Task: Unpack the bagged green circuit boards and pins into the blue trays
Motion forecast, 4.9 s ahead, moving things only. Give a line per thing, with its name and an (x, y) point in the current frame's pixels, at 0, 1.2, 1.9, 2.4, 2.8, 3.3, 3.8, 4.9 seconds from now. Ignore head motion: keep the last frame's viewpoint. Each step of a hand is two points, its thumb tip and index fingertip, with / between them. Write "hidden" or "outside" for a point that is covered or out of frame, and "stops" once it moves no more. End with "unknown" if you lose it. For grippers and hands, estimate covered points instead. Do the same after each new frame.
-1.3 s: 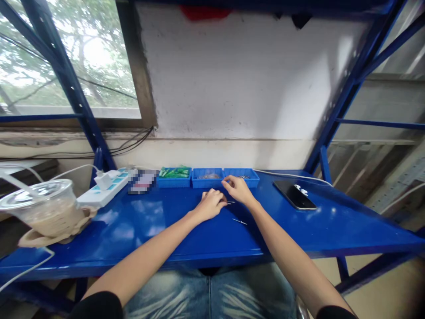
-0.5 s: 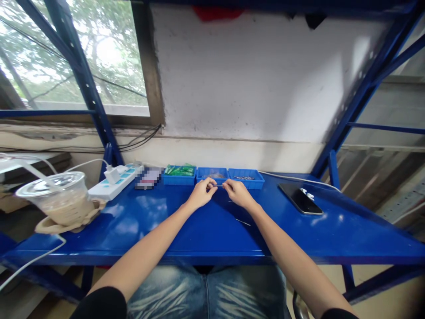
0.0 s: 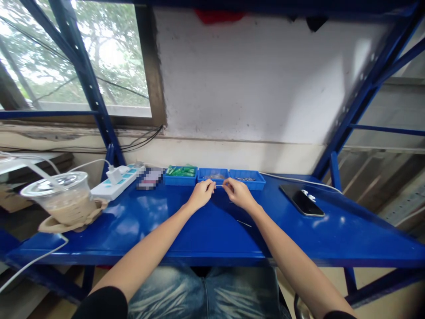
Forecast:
blue plastic tray: (213, 175) (213, 175) (213, 175) (213, 175) (213, 175) (213, 175) (213, 175) (214, 192)
blue plastic tray: (247, 179) (247, 179) (247, 179) (247, 179) (247, 179) (247, 179) (247, 179) (247, 190)
thin metal pin: (220, 186) (222, 190) (221, 184) (254, 168) hidden hidden hidden hidden
thin metal pin: (244, 223) (244, 223) (244, 223) (246, 224) (220, 185) (222, 183) (240, 167) hidden
pile of loose metal pins: (246, 179) (246, 179) (246, 179) (246, 179) (246, 179) (246, 179) hidden (246, 191)
pile of clear bags of pins: (214, 176) (214, 176) (214, 176) (214, 176) (214, 176) (214, 176) (214, 176) (213, 193)
left hand: (214, 183)/(216, 189) (217, 186)/(219, 190) (217, 182)/(219, 187) (247, 227)/(247, 224) (220, 187)/(221, 188) (218, 184)/(218, 188) (217, 182)/(218, 181) (212, 203)/(206, 200)
right hand: (224, 185)/(223, 186) (224, 191)/(224, 188) (224, 186)/(223, 185) (254, 167)/(255, 171) (222, 186)/(221, 186) (224, 183)/(225, 187) (241, 170)/(241, 171) (260, 186)/(257, 182)

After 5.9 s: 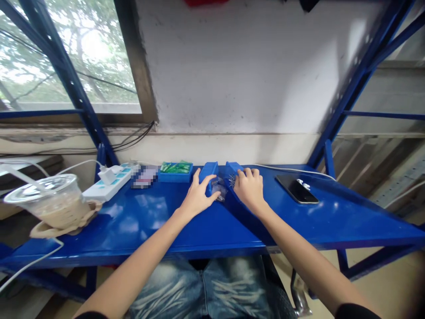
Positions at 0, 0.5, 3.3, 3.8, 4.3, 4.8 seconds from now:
blue plastic tray: (175, 173) (175, 173) (175, 174) (177, 177) (175, 175) (188, 161)
blue plastic tray: (209, 175) (207, 178) (214, 166) stops
blue plastic tray: (234, 175) (244, 178) (243, 164) stops
pile of loose metal pins: (232, 182) (238, 188) (226, 158) stops
pile of clear bags of pins: (219, 191) (208, 192) stops
bunch of bagged green circuit boards: (175, 167) (175, 167) (175, 172) (176, 177) (177, 179) (192, 174)
left hand: (215, 194)/(215, 177) (206, 197)/(208, 174) (173, 172)/(161, 166) (156, 170)/(161, 178) (165, 167)/(162, 162) (186, 161)/(186, 156)
right hand: (239, 179)/(237, 172) (248, 182)/(258, 171) (254, 159)/(256, 165) (185, 159)/(193, 163) (190, 162)/(193, 160) (187, 177)/(197, 157)

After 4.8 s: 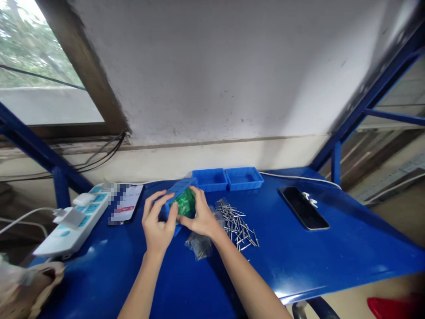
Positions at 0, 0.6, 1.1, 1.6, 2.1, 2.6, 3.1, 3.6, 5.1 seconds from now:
blue plastic tray: (177, 198) (176, 204) (177, 214) (182, 214) (188, 213) (180, 219) (174, 200) (171, 208) (172, 201)
bunch of bagged green circuit boards: (185, 203) (186, 205) (242, 203) (234, 213) (237, 222) stops
bunch of bagged green circuit boards: hidden hidden (177, 214) (186, 213) (191, 217) (202, 209) (242, 204) (235, 205) hidden
left hand: (174, 204)/(173, 196) (172, 205)/(170, 198) (158, 209)/(155, 205) (174, 218)/(169, 212) (183, 228)/(176, 222) (176, 228)/(171, 221) (150, 196)/(146, 194) (208, 221)/(207, 207) (175, 207)/(180, 200)
right hand: (177, 222)/(188, 187) (180, 215)/(184, 197) (234, 208)/(240, 196) (225, 221)/(232, 201) (177, 233)/(196, 192) (200, 213)/(199, 203) (243, 196)/(242, 188) (238, 194)/(235, 188) (221, 210)/(214, 206)

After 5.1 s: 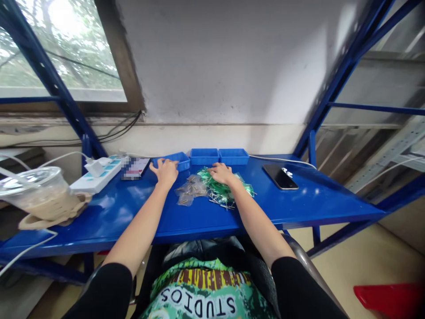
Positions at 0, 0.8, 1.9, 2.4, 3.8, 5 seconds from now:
blue plastic tray: (173, 162) (174, 153) (175, 159) stops
small bagged green circuit board: hidden hidden hidden hidden (222, 149) (201, 157)
left hand: (175, 167)/(179, 164) (186, 162)/(185, 154) (195, 165)/(195, 158) (204, 170)/(202, 172) (196, 163)/(195, 157) (200, 161)/(205, 162)
right hand: (211, 171)/(206, 172) (211, 157)/(217, 149) (214, 164)/(217, 159) (212, 159)/(211, 157) (226, 145)/(226, 147) (209, 161)/(202, 158)

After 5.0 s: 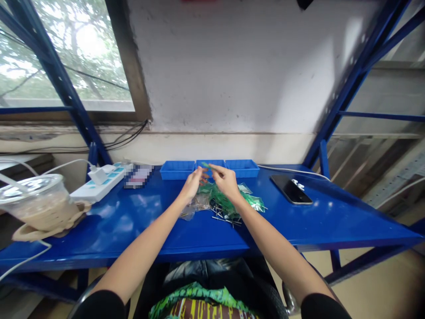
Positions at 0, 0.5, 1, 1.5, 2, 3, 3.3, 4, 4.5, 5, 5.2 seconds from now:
small bagged green circuit board: (206, 167) (181, 158) (175, 169) stops
small clear bag of pins: hidden hidden (193, 184) (209, 173) (199, 172) hidden hidden hidden hidden hidden hidden
small clear bag of pins: hidden hidden hidden hidden hidden hidden (195, 188) (204, 176) (197, 174) (203, 175) (198, 172)
left hand: (205, 171)/(209, 172) (180, 156)/(181, 152) (193, 185)/(191, 187) (208, 183)/(208, 183) (196, 173)/(198, 170) (184, 164)/(177, 163) (194, 190)/(192, 191) (200, 182)/(206, 181) (194, 169)/(201, 175) (205, 182)/(206, 182) (196, 171)/(201, 176)
right hand: (214, 171)/(207, 168) (226, 169)/(219, 167) (213, 176)/(208, 175) (212, 173)/(211, 168) (207, 174)/(204, 175) (210, 174)/(207, 176) (205, 180)/(202, 181) (204, 173)/(205, 180) (205, 177)/(201, 176) (206, 171)/(204, 177) (204, 176)/(201, 175)

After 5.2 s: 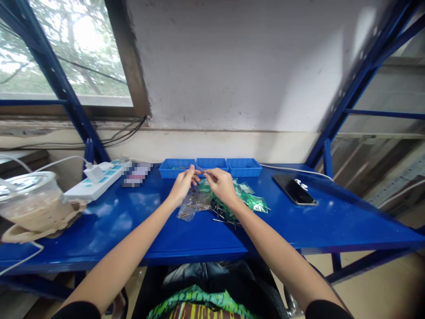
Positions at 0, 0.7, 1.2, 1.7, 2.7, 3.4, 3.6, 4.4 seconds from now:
small clear bag of pins: (199, 171) (190, 169) hidden hidden hidden hidden hidden hidden
small bagged green circuit board: hidden hidden (207, 181) (199, 174) (199, 172) (216, 163) (215, 165) (214, 167)
left hand: (197, 169)/(202, 175) (192, 168)/(192, 168) (201, 174)/(202, 183) (195, 173)/(196, 168) (197, 172)/(197, 171) (186, 169)/(177, 166) (188, 168)/(184, 165) (207, 157)/(210, 154)
right hand: (206, 175)/(202, 173) (207, 185)/(207, 180) (213, 172)/(212, 174) (206, 176)/(202, 175) (208, 179)/(202, 173) (221, 163)/(227, 172) (219, 166)/(226, 175) (219, 168)/(219, 175)

